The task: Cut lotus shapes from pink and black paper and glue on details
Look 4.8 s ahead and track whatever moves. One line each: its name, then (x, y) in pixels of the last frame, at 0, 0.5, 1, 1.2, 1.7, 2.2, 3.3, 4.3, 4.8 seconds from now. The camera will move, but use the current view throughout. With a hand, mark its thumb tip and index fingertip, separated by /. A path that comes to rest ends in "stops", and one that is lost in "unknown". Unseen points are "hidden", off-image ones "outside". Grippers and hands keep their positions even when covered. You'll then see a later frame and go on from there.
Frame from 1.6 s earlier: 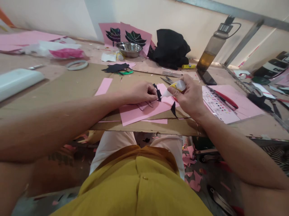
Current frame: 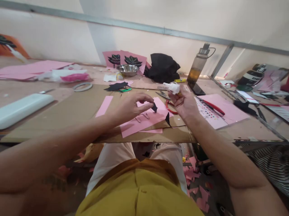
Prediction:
small white glue bottle: (174, 88) (155, 84) (120, 75) (121, 85) (131, 92) (136, 96) (136, 103) (88, 81) (87, 82)
left hand: (154, 105)/(154, 106) (150, 94)/(144, 85) (133, 74)/(143, 77) (133, 88)/(141, 90) (141, 100)/(144, 99) (143, 105)/(143, 106) (142, 111)/(142, 110) (102, 86)/(88, 87) (105, 88)/(87, 86)
right hand: (180, 80)/(178, 85) (163, 80)/(156, 85) (124, 93)/(133, 84) (141, 83)/(140, 75) (148, 88)/(150, 87) (154, 84)/(148, 84) (144, 92)/(142, 97) (161, 112)/(155, 114) (168, 113)/(156, 102)

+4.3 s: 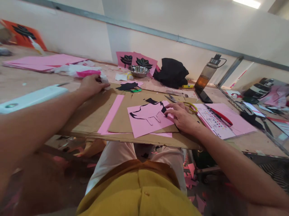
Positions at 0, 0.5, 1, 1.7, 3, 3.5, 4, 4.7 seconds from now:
pink and black lotus cutout: (147, 113) (147, 113) (147, 113) (147, 113) (147, 113) (147, 113) (147, 113) (158, 111)
triangular black paper scrap: (178, 126) (178, 126) (178, 126) (178, 126) (178, 120) hidden hidden hidden
small black paper scrap: (151, 101) (151, 101) (151, 101) (151, 101) (151, 101) (149, 101) (160, 93) hidden
left hand: (115, 85)/(102, 85) (117, 87)/(101, 84) (102, 89)/(95, 86) (161, 112)/(164, 115) (161, 118)/(163, 119) (160, 119)/(162, 122) (160, 119)/(162, 122) (158, 118)/(162, 118)
right hand: (169, 116)/(163, 117) (176, 118)/(165, 105) (172, 115)/(165, 106) (176, 112)/(170, 101) (177, 116)/(175, 119) (152, 102)/(150, 102) (161, 93)/(161, 93) (166, 112)/(161, 114)

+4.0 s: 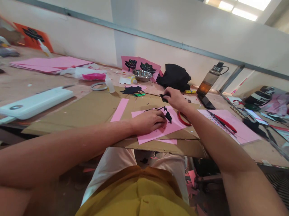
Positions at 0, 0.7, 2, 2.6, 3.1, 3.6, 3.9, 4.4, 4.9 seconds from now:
pink and black lotus cutout: (160, 114) (161, 117) (159, 120) (162, 123) (162, 121) (160, 120) (161, 122) (155, 118) (155, 120)
left hand: (164, 124)/(166, 127) (162, 123)/(165, 123) (170, 113)/(171, 110) (179, 114)/(177, 117) (176, 111)/(172, 114) (166, 111)/(165, 112) (171, 115)/(169, 117) (161, 108)/(161, 108) (161, 116)/(161, 116)
right hand: (165, 99)/(165, 98) (170, 118)/(164, 119) (181, 111)/(181, 109) (177, 111)/(179, 110) (175, 111)/(174, 107) (174, 113)/(175, 110) (172, 114)/(172, 110) (170, 115)/(170, 116) (170, 121)/(166, 125)

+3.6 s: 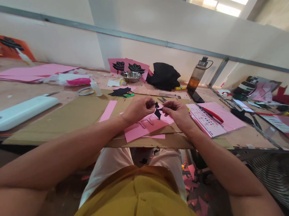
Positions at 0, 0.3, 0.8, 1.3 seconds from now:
left hand: (153, 108)/(153, 109) (159, 112)/(158, 114) (150, 106)/(151, 106) (152, 113)/(151, 114)
right hand: (160, 109)/(162, 106) (159, 110)/(159, 107) (160, 112)/(159, 112) (161, 118)/(157, 122)

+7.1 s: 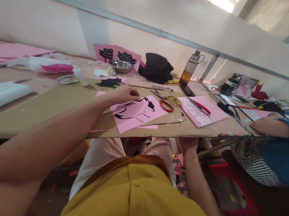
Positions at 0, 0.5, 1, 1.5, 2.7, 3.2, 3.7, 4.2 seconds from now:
pink and black lotus cutout: (135, 109) (135, 109) (135, 109) (135, 109) (135, 102) (140, 95) (136, 88) (134, 86)
left hand: (140, 99)/(139, 100) (139, 98)/(139, 99) (139, 97)/(138, 97) (135, 97)/(131, 99) (143, 92)/(140, 97) (146, 96)/(145, 92) (142, 87)/(140, 85) (141, 84)/(137, 83)

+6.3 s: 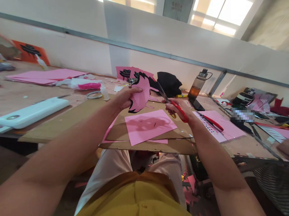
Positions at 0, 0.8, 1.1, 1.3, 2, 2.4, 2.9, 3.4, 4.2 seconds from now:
right hand: (164, 106)/(162, 106) (164, 106)/(163, 106) (164, 107)/(163, 106) (165, 106)/(163, 106) (165, 106)/(163, 107) (164, 107)/(163, 107) (164, 107)/(164, 107) (165, 106)/(164, 108) (163, 110)/(162, 111)

